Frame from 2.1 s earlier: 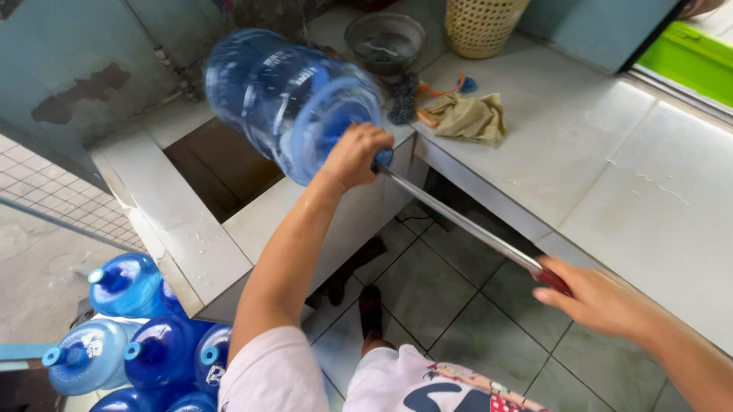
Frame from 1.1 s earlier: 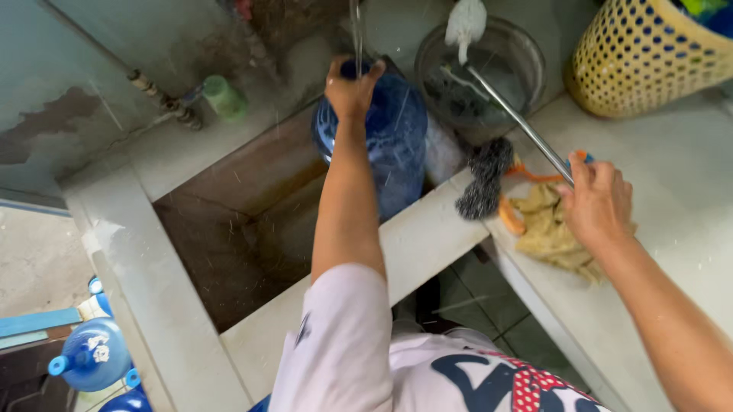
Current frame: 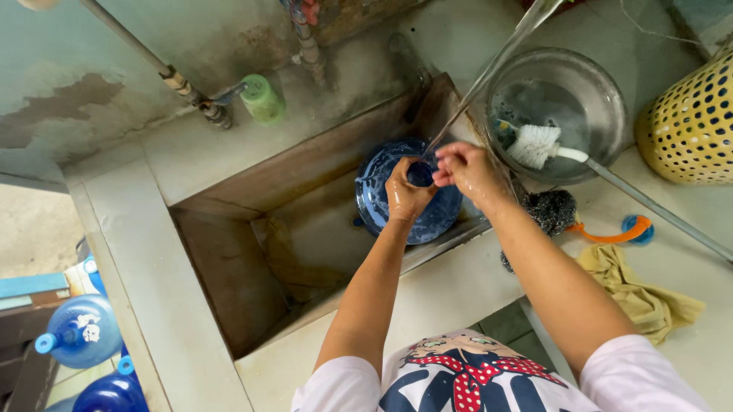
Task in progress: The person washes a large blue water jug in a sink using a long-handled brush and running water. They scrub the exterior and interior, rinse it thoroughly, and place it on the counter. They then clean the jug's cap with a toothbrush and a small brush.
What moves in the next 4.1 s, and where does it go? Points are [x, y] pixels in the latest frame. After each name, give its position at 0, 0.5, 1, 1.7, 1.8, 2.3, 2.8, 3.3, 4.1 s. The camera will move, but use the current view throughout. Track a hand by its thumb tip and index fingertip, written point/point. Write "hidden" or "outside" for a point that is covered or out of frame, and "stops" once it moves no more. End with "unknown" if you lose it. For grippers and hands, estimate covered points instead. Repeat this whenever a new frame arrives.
large blue water jug: [408, 197] [408, 194] [407, 193] [316, 227] [274, 187] [314, 230] [317, 192] [272, 169] [227, 169]
left hand: [440, 178]/[421, 163] [433, 178]/[417, 163] [434, 179]/[418, 164] [100, 319]/[128, 297] [73, 368]/[97, 334] [126, 316]/[147, 299] [254, 241]/[286, 214] [283, 194]/[308, 155] [249, 219]/[285, 182]
right hand: [445, 153]/[437, 154] [441, 182]/[433, 175] [440, 179]/[427, 176] [422, 133]/[416, 143] [435, 122]/[431, 119] [438, 168]/[447, 153] [307, 237]/[342, 155] [187, 273]/[147, 183] [147, 328]/[52, 252]

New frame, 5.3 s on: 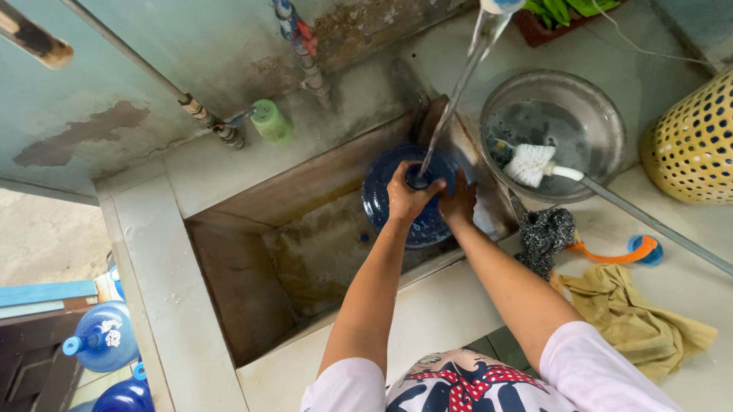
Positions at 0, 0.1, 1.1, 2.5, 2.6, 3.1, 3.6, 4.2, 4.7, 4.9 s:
large blue water jug: [415, 197] [413, 199] [416, 200] [405, 196] [402, 197] [402, 198] [392, 201] [391, 203] [344, 222] [309, 256]
left hand: [445, 184]/[421, 167] [432, 198]/[401, 170] [428, 217]/[399, 171] [414, 204]/[386, 172] [413, 204]/[386, 172] [410, 207]/[383, 175] [426, 183]/[398, 175] [421, 185]/[396, 176] [240, 256]/[238, 233] [102, 326]/[139, 297]
right hand: [439, 183]/[462, 168] [429, 191]/[453, 170] [443, 208]/[459, 177] [423, 217]/[448, 177] [423, 217]/[447, 178] [420, 218]/[446, 179] [421, 223]/[443, 180] [419, 224]/[440, 182] [443, 181]/[464, 155] [398, 173]/[407, 169]

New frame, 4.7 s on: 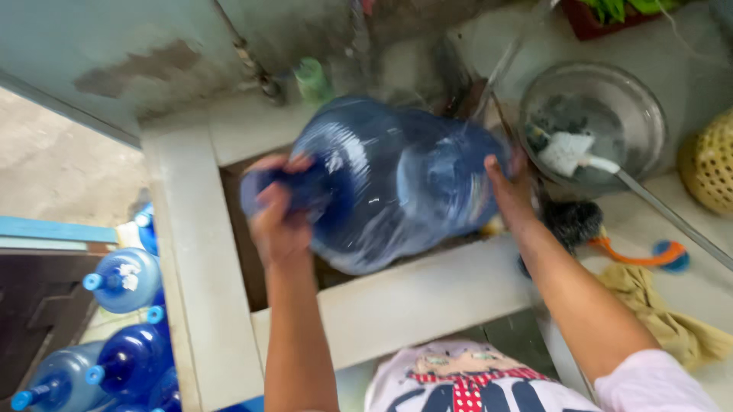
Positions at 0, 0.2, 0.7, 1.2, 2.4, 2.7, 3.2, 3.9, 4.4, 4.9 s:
large blue water jug: [384, 183] [345, 210] [317, 171] [337, 171] [345, 117] [341, 117] [326, 120] [392, 165] [429, 169] [422, 195]
left hand: [287, 193]/[286, 173] [153, 238]/[186, 220] [114, 298]/[141, 261] [223, 247]/[255, 220] [315, 173]/[344, 159] [324, 171]/[348, 159] [345, 165]/[359, 157] [346, 133]/[323, 129] [461, 148]/[441, 134] [457, 211]/[460, 178]
right hand: [485, 158]/[508, 138] [443, 143]/[448, 144] [455, 137]/[464, 119] [399, 157]/[439, 102] [277, 182]/[226, 104] [269, 183]/[211, 100] [253, 211]/[192, 139] [458, 157]/[461, 144] [444, 157]/[450, 139] [403, 174]/[395, 171]

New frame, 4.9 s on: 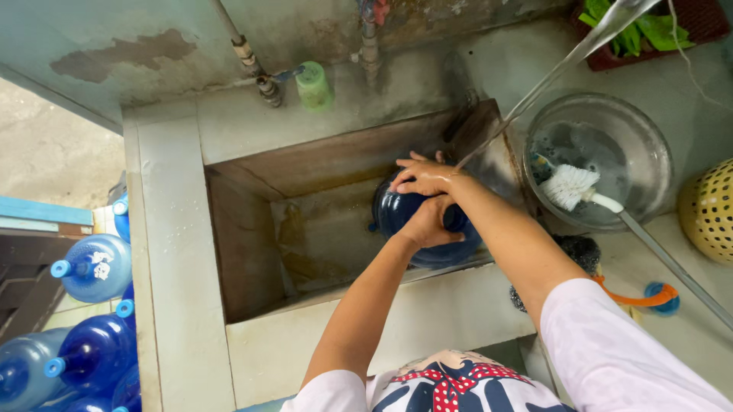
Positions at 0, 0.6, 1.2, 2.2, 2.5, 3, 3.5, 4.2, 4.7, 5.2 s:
large blue water jug: [424, 215] [429, 200] [434, 194] [430, 192] [427, 190] [429, 194] [453, 194] [462, 194] [459, 201] [395, 190]
left hand: [460, 238]/[467, 204] [450, 212]/[424, 165] [381, 190]/[384, 186] [443, 199]/[417, 169] [439, 196]/[423, 163] [457, 185]/[441, 161] [498, 188]/[480, 161] [527, 166]/[500, 145] [521, 165]/[493, 145] [226, 244]/[217, 203]
right hand: [405, 190]/[397, 185] [461, 184]/[466, 166] [455, 172]/[447, 171] [461, 165]/[444, 159] [455, 165]/[442, 161] [458, 164]/[449, 161] [516, 198]/[520, 185] [538, 203]/[514, 191] [536, 207]/[516, 196] [523, 181]/[528, 162]

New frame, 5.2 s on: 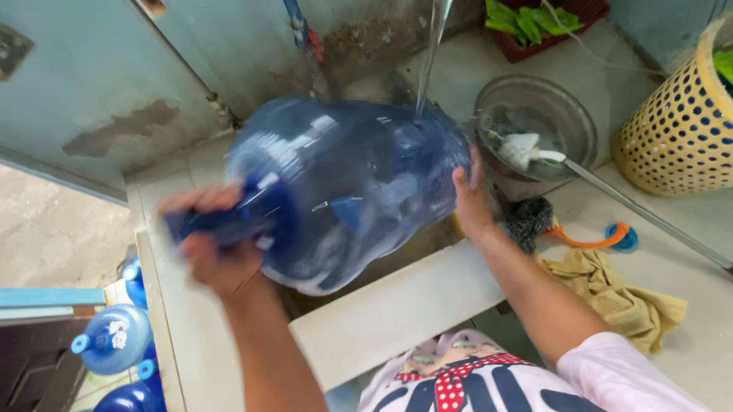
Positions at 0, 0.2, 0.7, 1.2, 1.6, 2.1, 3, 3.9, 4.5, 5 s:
large blue water jug: [349, 189] [313, 222] [288, 180] [331, 214] [323, 172] [306, 157] [289, 158] [345, 173] [411, 209] [412, 201]
left hand: [218, 227]/[209, 203] [131, 273]/[149, 261] [107, 301]/[132, 272] [170, 269]/[190, 256] [248, 253]/[270, 246] [311, 206]/[333, 196] [333, 194]/[349, 186] [250, 229]/[260, 219] [432, 184]/[420, 158] [427, 186]/[420, 175]
right hand: [455, 171]/[461, 160] [415, 167]/[414, 172] [424, 153]/[427, 166] [430, 178]/[439, 177] [365, 157]/[397, 109] [260, 209]/[251, 136] [251, 228]/[228, 169] [433, 183]/[450, 142] [458, 194]/[456, 196] [440, 204]/[453, 192]

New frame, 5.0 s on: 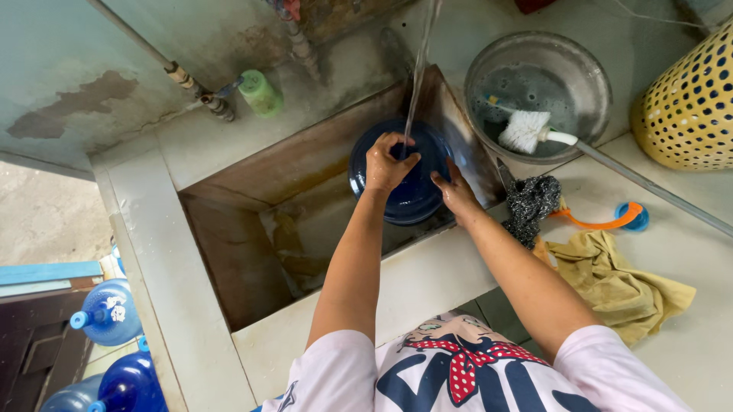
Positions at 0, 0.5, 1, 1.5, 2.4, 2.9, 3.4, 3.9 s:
right hand: [432, 173]/[448, 157] [426, 176]/[448, 157] [421, 181]/[446, 159] [417, 182]/[447, 160] stops

